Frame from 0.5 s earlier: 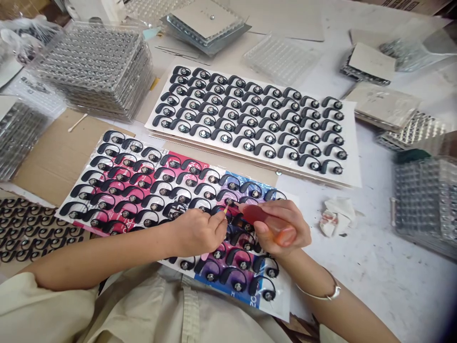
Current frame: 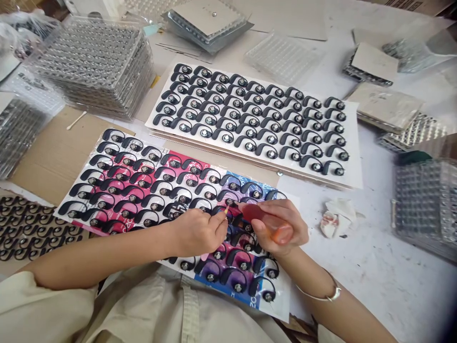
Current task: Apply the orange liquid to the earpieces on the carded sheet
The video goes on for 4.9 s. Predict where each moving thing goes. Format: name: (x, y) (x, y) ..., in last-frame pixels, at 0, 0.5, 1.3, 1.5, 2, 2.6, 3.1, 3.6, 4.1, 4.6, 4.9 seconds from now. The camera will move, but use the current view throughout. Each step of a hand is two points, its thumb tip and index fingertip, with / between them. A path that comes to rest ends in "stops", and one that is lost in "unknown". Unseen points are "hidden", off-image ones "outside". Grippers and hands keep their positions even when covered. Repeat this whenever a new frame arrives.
thin pink applicator stick: (221, 222) (220, 223) (218, 222) (216, 224) (215, 222) (210, 225) (208, 222) (208, 220) (208, 218) (207, 212) (207, 208)
left hand: (217, 226)/(224, 221) (216, 226)/(224, 221) (217, 226)/(224, 220) (214, 223)/(223, 219) (211, 224)/(224, 218) (212, 219)/(223, 219) (215, 216)/(227, 217) (216, 216)/(227, 217) (219, 215)/(226, 216) (218, 213)/(225, 215) (218, 211)/(227, 211)

